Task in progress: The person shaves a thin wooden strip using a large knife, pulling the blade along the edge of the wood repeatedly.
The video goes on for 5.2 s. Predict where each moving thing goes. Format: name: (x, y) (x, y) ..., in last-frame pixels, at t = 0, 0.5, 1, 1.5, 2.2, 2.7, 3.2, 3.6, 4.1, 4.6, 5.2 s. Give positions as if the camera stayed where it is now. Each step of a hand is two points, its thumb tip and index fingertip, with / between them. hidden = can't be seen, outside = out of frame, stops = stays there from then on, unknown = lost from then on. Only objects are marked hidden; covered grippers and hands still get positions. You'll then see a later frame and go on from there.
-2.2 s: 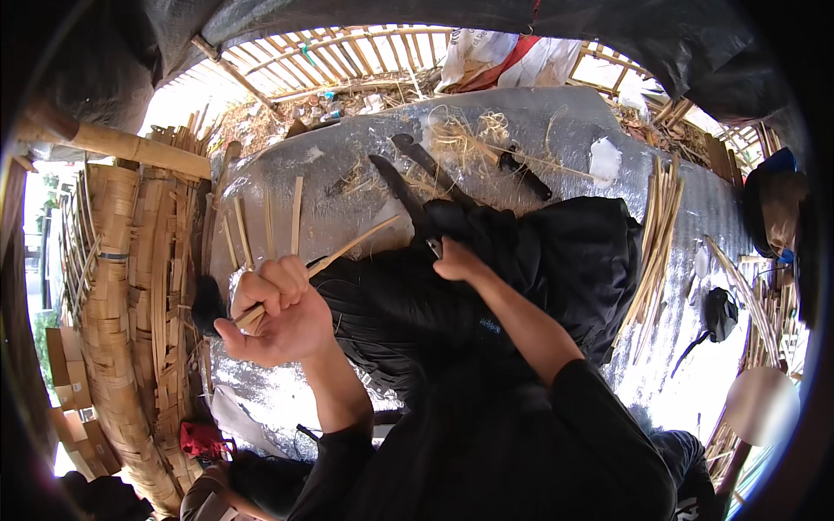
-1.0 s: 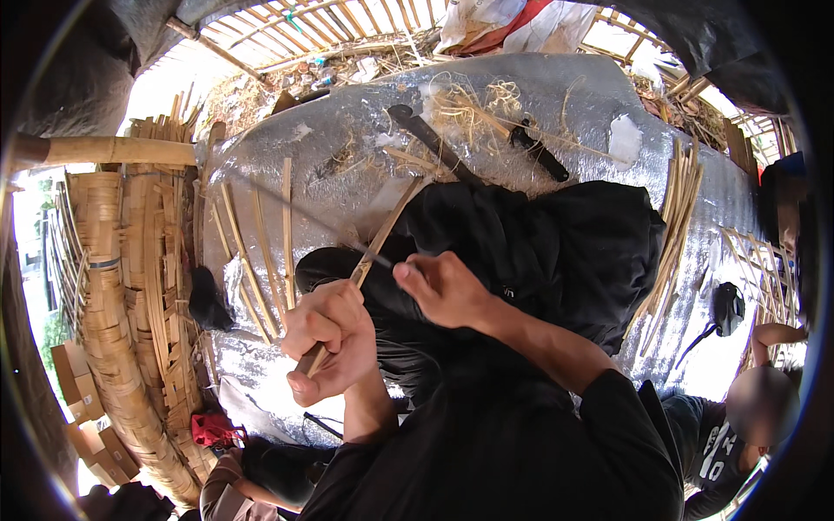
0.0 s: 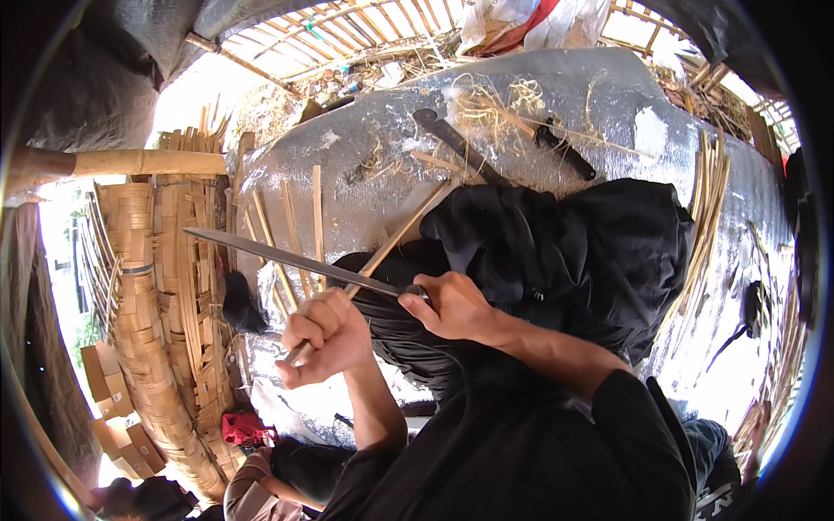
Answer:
large dark knife: (306, 263) (358, 238) (423, 226) (431, 227) (425, 233) (443, 204) (447, 183) (424, 205) stops
narrow bamboo strip: (373, 263) (382, 264) (432, 227) (427, 220) (395, 239) (364, 258) (295, 290) (408, 273) (709, 250) hidden hidden
wide bamboo strip with a knot: (274, 253) (274, 253) (274, 253) (274, 253) (274, 253) (274, 253) (274, 253) (274, 253) (274, 253) (274, 253) (283, 267)
left hand: (271, 369)/(318, 341) (293, 373)/(344, 338) (348, 362)/(401, 312) (302, 342)/(366, 311) (282, 354)/(335, 327) (261, 337)/(313, 317) (191, 404)/(226, 385) (259, 309)/(280, 312) (302, 269)/(305, 270) (309, 311)/(300, 315) (301, 316)/(305, 313)
right hand: (402, 294)/(427, 296) (427, 281)/(449, 289) (455, 248)/(463, 269) (457, 245)/(463, 262) (453, 251)/(465, 272) (469, 226)/(486, 249) (479, 241)/(496, 224) (519, 249)/(524, 220) (700, 261)/(701, 268) (698, 238)/(704, 239) (694, 240)/(703, 233)

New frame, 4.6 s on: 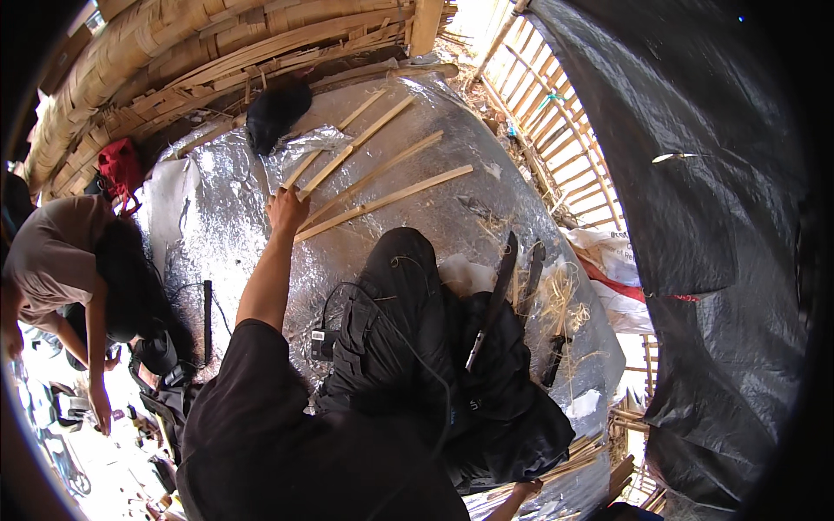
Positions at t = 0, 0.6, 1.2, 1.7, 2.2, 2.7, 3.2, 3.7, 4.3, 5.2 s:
wide bamboo strip with a knot: (352, 147) (351, 155) (371, 72) (482, 107) (604, 244) (587, 269) (603, 271) (598, 274) (609, 276) (588, 271)
left hand: (306, 196)/(293, 187) (295, 189)/(297, 191) (353, 188)/(357, 184) (432, 231)/(438, 219) (511, 368)/(526, 354) (508, 347)/(523, 357) (509, 359)/(505, 359) (497, 354)/(499, 357) (500, 349)/(509, 349) (504, 356)/(513, 351)
right hand: (536, 471)/(536, 476) (534, 470)/(541, 472) (534, 464)/(543, 464) (566, 431)/(584, 427) (548, 344)/(548, 326) (550, 345)/(552, 330) (548, 334)/(545, 313) (548, 328)/(546, 308) (536, 337)/(545, 321) (538, 345)/(538, 330)

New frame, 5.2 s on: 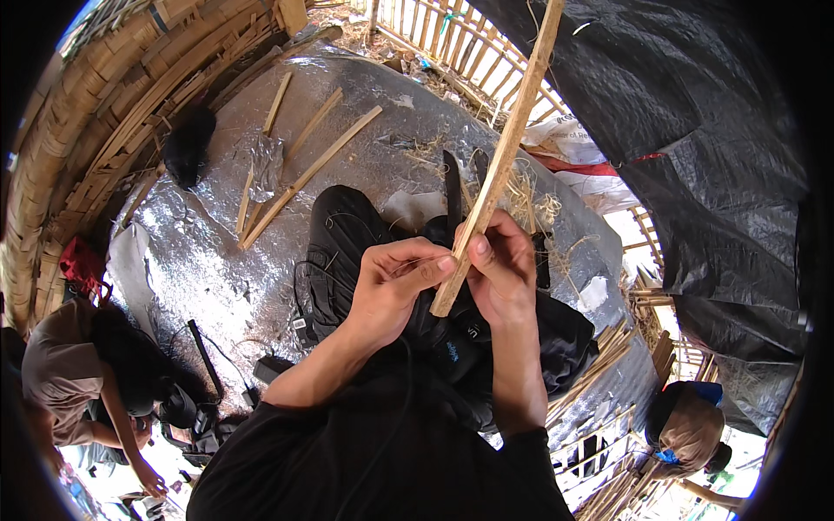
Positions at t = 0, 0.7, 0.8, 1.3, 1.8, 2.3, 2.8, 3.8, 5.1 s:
large dark knife: (453, 208) (453, 208) (453, 208) (453, 208) (453, 208) (453, 208) (453, 208) (453, 208) (494, 149)
wide bamboo strip with a knot: (508, 146) (491, 149) (494, 149) (501, 153) (490, 159) (552, 168) (534, 182) (390, 142) (530, 197)
left hand: (444, 264)/(453, 255) (438, 269)/(451, 261) (439, 270)/(452, 260) (452, 282)/(459, 272) (447, 280)/(452, 270) (426, 290)/(429, 281) (400, 298)/(392, 269) (247, 85)/(293, 42) (480, 125)/(490, 181)
right hand: (475, 239)/(472, 224) (469, 241)/(467, 227) (468, 240)/(469, 227) (481, 235)/(478, 227) (480, 230)/(470, 223) (504, 208)/(507, 197) (488, 222)/(483, 208) (479, 235)/(490, 228) (488, 232)/(469, 248)

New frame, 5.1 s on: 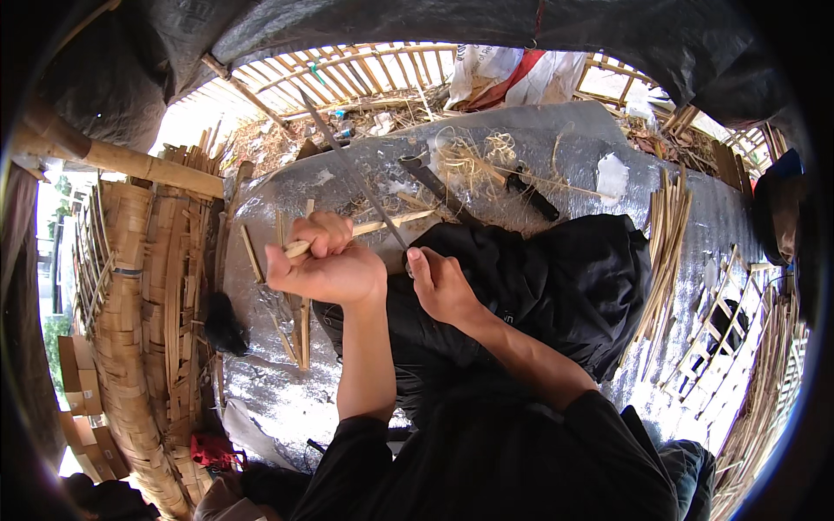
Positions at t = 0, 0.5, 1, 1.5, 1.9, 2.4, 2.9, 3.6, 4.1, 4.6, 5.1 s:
large dark knife: (362, 182) (394, 184) (401, 221) (313, 166) (314, 184) (346, 187) (384, 225) (394, 228) (376, 216) (390, 206) (413, 201)
wide bamboo strip with a knot: (362, 229) (387, 219) (384, 210) (369, 220) (377, 229) (393, 225) (387, 219) (361, 234) (353, 242) (364, 242) (383, 235)
left hand: (258, 249)/(317, 257) (284, 246)/(348, 249) (268, 238)/(340, 240) (243, 240)/(304, 245) (252, 256)/(313, 261) (270, 244)/(335, 252) (256, 243)/(324, 250) (223, 279)/(274, 279) (220, 288)/(266, 291) (231, 291)/(283, 294) (244, 283)/(301, 286)
right hand: (407, 253)/(416, 272) (434, 249)/(441, 263) (420, 241)/(424, 259) (390, 248)/(399, 262) (382, 251)/(399, 260) (413, 253)/(422, 266) (414, 249)/(417, 268) (418, 254)/(427, 267) (418, 257)/(430, 265) (429, 262)/(445, 272) (438, 256)/(452, 267)

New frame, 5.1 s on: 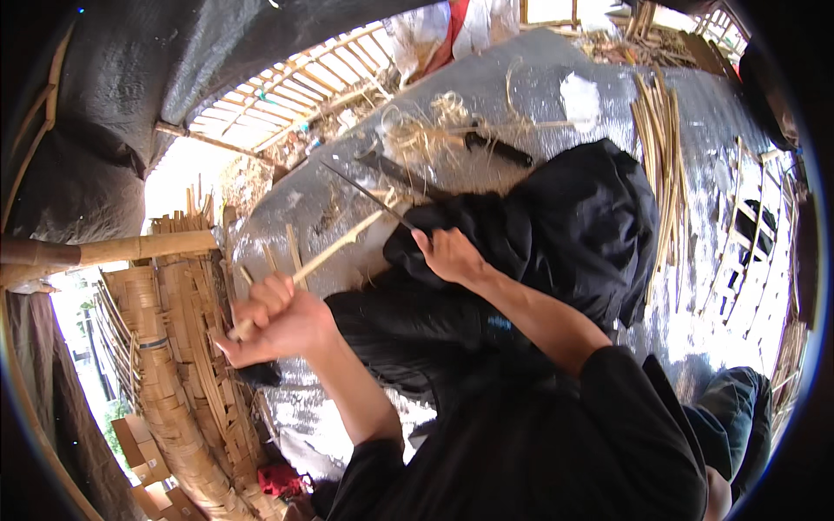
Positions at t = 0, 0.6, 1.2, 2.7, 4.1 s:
large dark knife: (373, 198) (383, 219) (381, 226) (387, 221) (311, 251)
wide bamboo strip with a knot: (321, 258) (300, 270) (302, 277) (302, 286) (300, 293)
left hand: (210, 345)/(261, 331) (178, 361)/(222, 347) (183, 360)/(226, 345) (192, 365)/(235, 349) (201, 362)/(244, 347)
right hand: (412, 246)/(433, 251) (413, 255)/(431, 256) (410, 256)/(431, 257) (413, 270)/(436, 270) (385, 283)/(409, 286)

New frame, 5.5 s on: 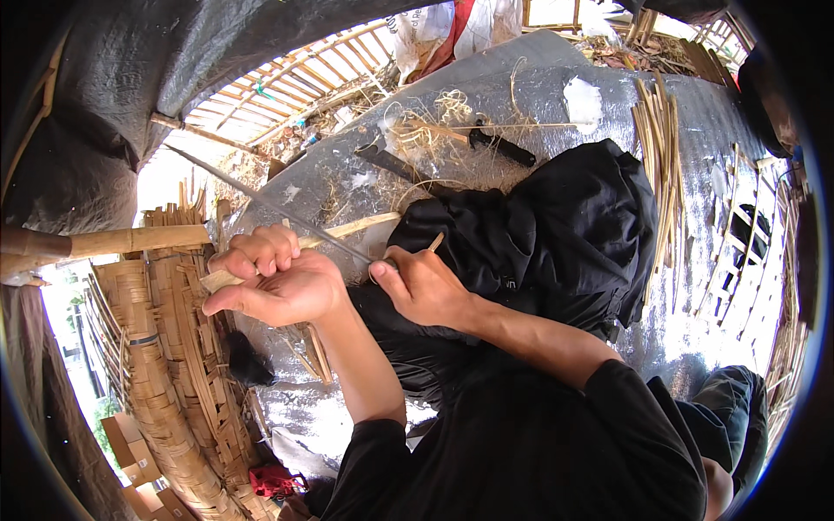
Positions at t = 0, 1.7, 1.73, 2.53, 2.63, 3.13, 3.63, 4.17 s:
large dark knife: (287, 212) (356, 228) (368, 221) (345, 232) (344, 211) (281, 236) (328, 244) (324, 209)
wide bamboo strip with a knot: (315, 238) (311, 237) (307, 240) (309, 242) (304, 251) (302, 266) (303, 256) (305, 256)
left hand: (197, 314)/(249, 273) (202, 311)/(251, 277) (200, 313)/(247, 280) (197, 319)/(245, 285) (189, 331)/(234, 301) (194, 351)/(232, 320) (193, 332)/(238, 296) (193, 338)/(236, 302)
right hand: (380, 265)/(404, 277) (386, 242)/(398, 258) (392, 241)/(403, 256) (372, 249)/(383, 268) (389, 247)/(398, 262) (349, 273)/(372, 284) (367, 268)/(388, 274) (382, 253)/(403, 264)

